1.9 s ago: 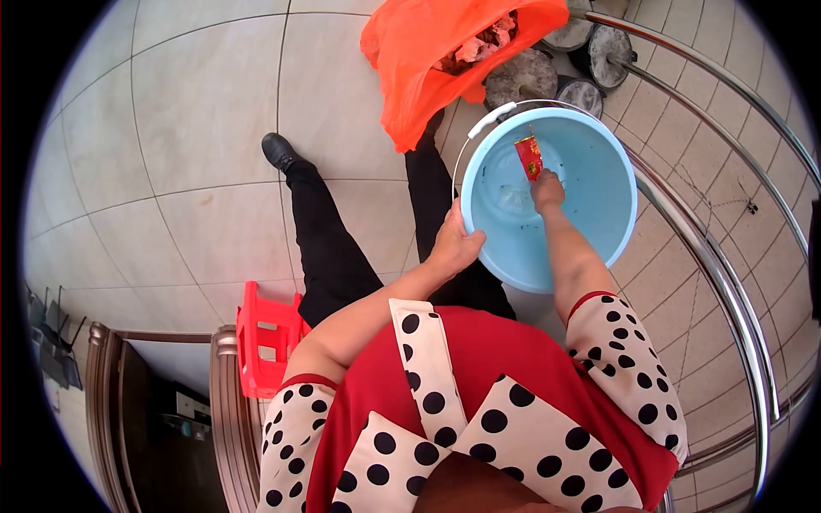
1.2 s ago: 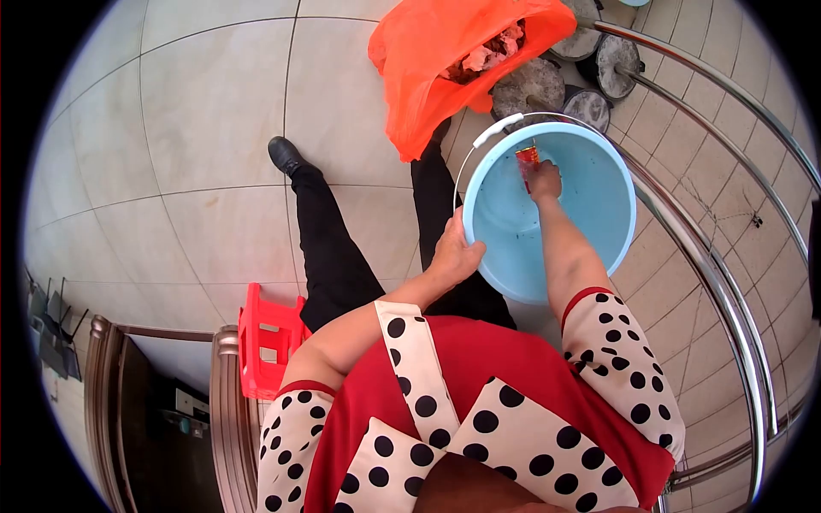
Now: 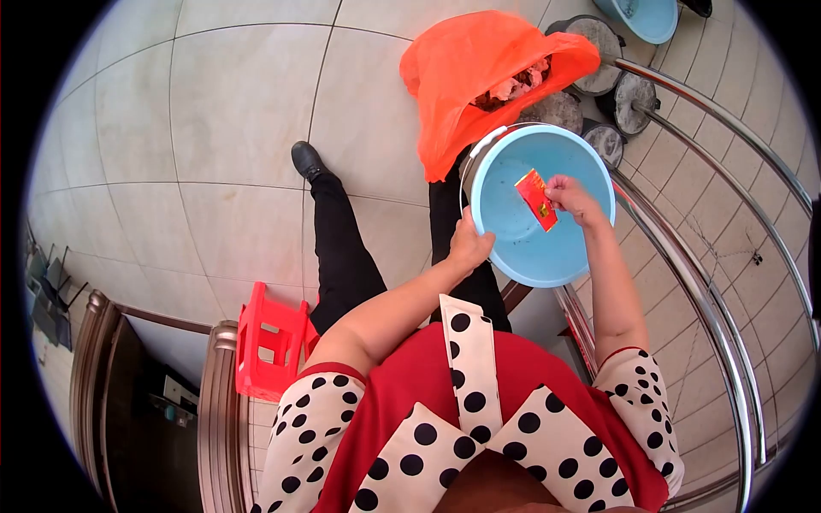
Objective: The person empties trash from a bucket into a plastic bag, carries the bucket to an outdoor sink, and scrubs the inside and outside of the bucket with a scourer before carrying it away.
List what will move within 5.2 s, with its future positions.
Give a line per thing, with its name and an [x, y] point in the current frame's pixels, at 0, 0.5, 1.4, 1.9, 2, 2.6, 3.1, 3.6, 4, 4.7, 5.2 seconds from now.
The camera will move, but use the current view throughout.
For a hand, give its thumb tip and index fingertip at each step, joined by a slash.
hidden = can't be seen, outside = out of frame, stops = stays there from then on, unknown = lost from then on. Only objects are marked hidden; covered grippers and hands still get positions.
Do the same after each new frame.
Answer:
light blue plastic bucket: [541, 205] [537, 214] [555, 217] [563, 235] [573, 249] [39, 264] [128, 331] [148, 347] [82, 313] hidden hidden
small red packet: [536, 200] [519, 100] hidden hidden hidden hidden hidden hidden hidden hidden hidden
left hand: [489, 232]/[481, 207] [493, 237]/[482, 212] [502, 246]/[496, 219] [506, 258]/[500, 231] [511, 264]/[504, 236] [94, 305]/[87, 258] [144, 342]/[159, 345] [144, 349]/[155, 345] [86, 319]/[89, 312] unknown
right hand: [545, 191]/[549, 192] [533, 98]/[536, 100] [538, 183]/[537, 184] [502, 109]/[514, 100] [494, 135]/[510, 115] unknown

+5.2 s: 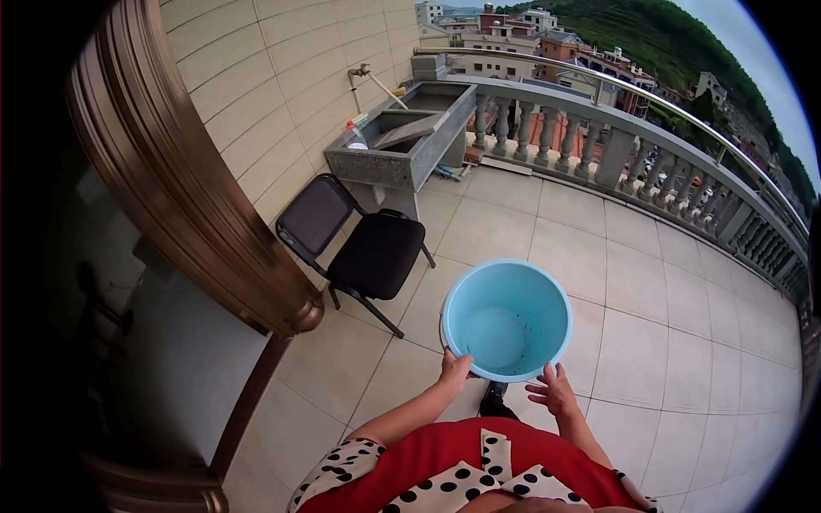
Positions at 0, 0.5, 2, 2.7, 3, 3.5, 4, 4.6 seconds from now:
light blue plastic bucket: [507, 321] [518, 194] [437, 73] [429, 88] [427, 79] [435, 91] [436, 96] [436, 87]
left hand: [470, 357]/[463, 339] [498, 218]/[488, 213] [450, 94]/[454, 94] [446, 107]/[451, 109] [427, 123]/[426, 128] [427, 100]/[425, 104] [435, 107]/[429, 114] [438, 101]/[437, 104]
right hand: [546, 362]/[554, 362] [548, 212]/[549, 211] [445, 65]/[442, 57] [431, 81]/[423, 78] [437, 78]/[429, 76] [435, 81]/[431, 79] [442, 112]/[443, 112] [452, 91]/[452, 94]

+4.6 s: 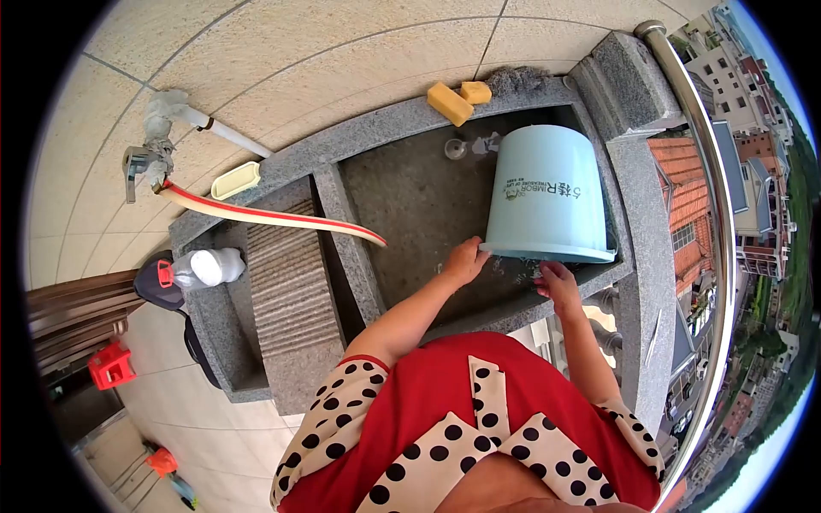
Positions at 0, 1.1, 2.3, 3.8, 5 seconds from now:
light blue plastic bucket: [548, 195] [526, 218] [478, 227] [373, 287] [410, 245]
left hand: [488, 251]/[481, 247] [453, 198]/[446, 193] [412, 202]/[407, 188] [367, 297]/[378, 285] [362, 281]/[358, 252]
right hand: [545, 267]/[542, 263] [598, 215]/[609, 196] [554, 207]/[551, 198] [261, 317]/[284, 248] [429, 225]/[465, 143]

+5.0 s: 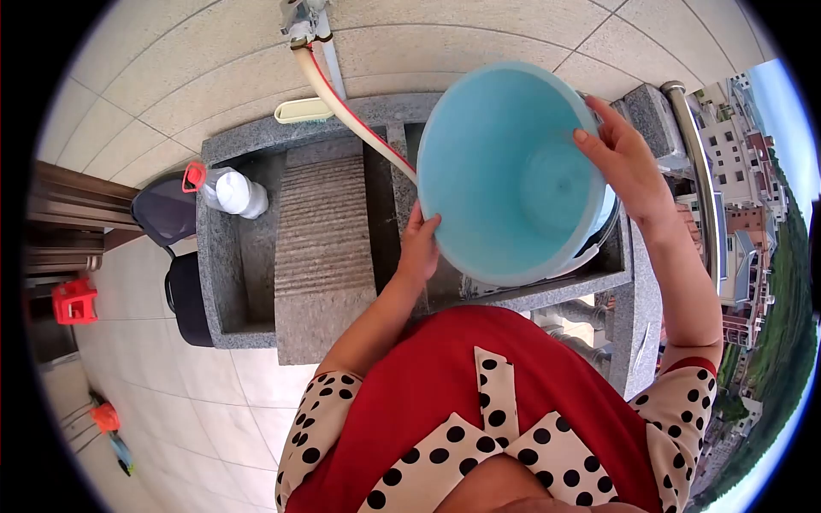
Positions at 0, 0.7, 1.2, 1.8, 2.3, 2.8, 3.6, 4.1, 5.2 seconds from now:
light blue plastic bucket: [516, 174] [521, 206] [534, 187] [546, 170] [535, 172] [545, 179] [551, 189] [549, 188] [557, 193]
gray steel wool scourer: [565, 104] [565, 104] [565, 104] [566, 103] [579, 137] [537, 210] [525, 218] [516, 224] [485, 231]
left hand: [438, 215]/[434, 191] [574, 204]/[561, 170] [579, 197]/[574, 172] [577, 184]/[568, 163] [563, 198]/[560, 170] [561, 204]/[564, 175] [559, 206]/[557, 176] [556, 205]/[556, 178] [551, 241]/[562, 199]
right hand: [576, 137]/[587, 107] [551, 252]/[560, 239] [523, 238]/[519, 241] [561, 119]/[560, 96] [580, 141]/[593, 132] [541, 214]/[543, 201] [485, 248]/[479, 236] [497, 217]/[488, 206] [482, 235]/[477, 226]

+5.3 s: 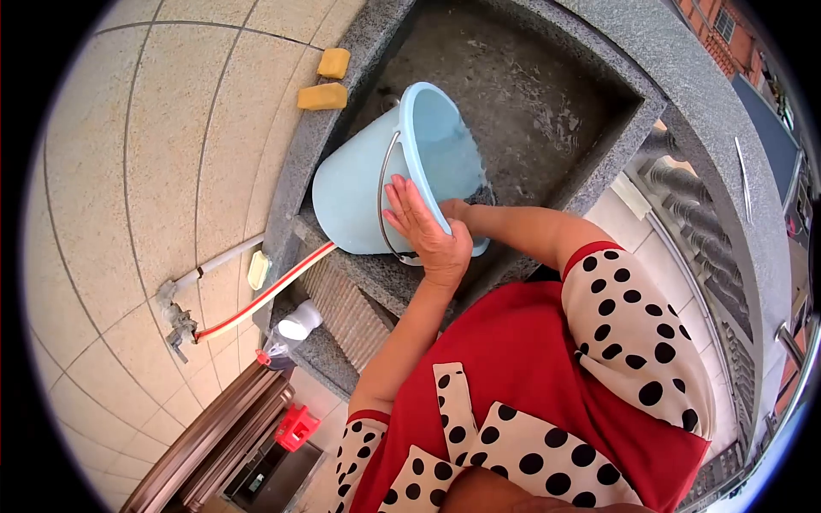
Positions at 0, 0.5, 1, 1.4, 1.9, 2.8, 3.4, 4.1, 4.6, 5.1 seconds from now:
light blue plastic bucket: [403, 176] [432, 172] [458, 143] [451, 135] [456, 147] [428, 154] [414, 154] [450, 180] [459, 165] [466, 175]
gray steel wool scourer: [475, 198] [464, 175] [431, 220] hidden hidden hidden [422, 164] [478, 184] [477, 165] [481, 213]
left hand: [447, 214]/[405, 180] [443, 168]/[426, 121] [447, 157]/[420, 116] [445, 150]/[424, 120] [452, 171]/[431, 137] [432, 170]/[419, 132] [415, 141]/[408, 110] [394, 100]/[403, 100] [498, 193]/[419, 146] [445, 137]/[417, 73]
right hand: [441, 227]/[433, 221] [431, 193]/[420, 181] [402, 238]/[391, 235] [372, 198]/[361, 192] [382, 238]/[371, 234] [404, 231]/[395, 228] [402, 189]/[394, 186] [438, 209]/[431, 207] [472, 185]/[449, 176] [468, 204]/[444, 199]

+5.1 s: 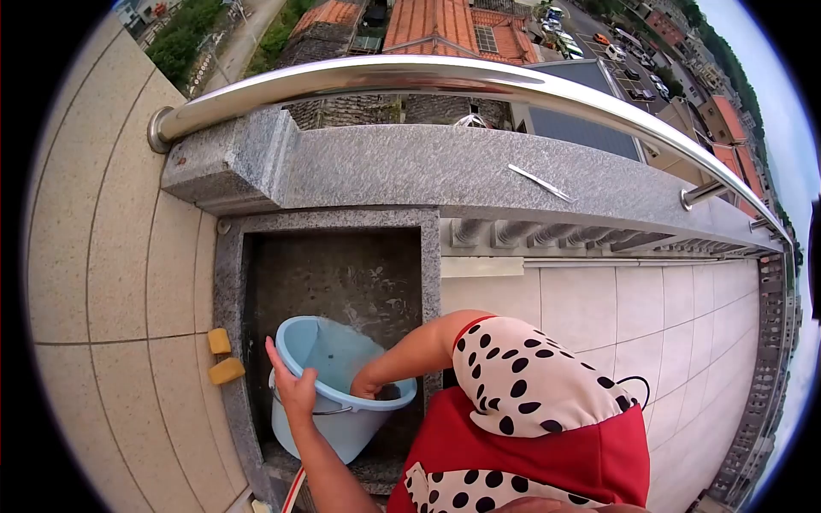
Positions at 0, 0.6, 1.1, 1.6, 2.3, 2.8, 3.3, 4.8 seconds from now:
light blue plastic bucket: [337, 385] [335, 384] [336, 396] [328, 392] [338, 388] [339, 389] [335, 386] [313, 406]
gray steel wool scourer: [384, 390] [372, 364] [369, 368] [353, 357] [333, 347] [345, 369] [330, 360] [333, 345]
left hand: [308, 371]/[268, 338] [289, 355]/[278, 321] [277, 357]/[274, 332] [343, 391]/[292, 387] [281, 361]/[272, 344] [281, 361]/[278, 342] [275, 348]/[274, 332] [306, 458]/[270, 439]
right hand: [369, 391]/[353, 397] [357, 381]/[345, 385] [360, 395]/[354, 404] [344, 381]/[333, 382] [336, 348]/[318, 353] [338, 388]/[332, 389] [324, 375]/[313, 380] [326, 365]/[314, 363]

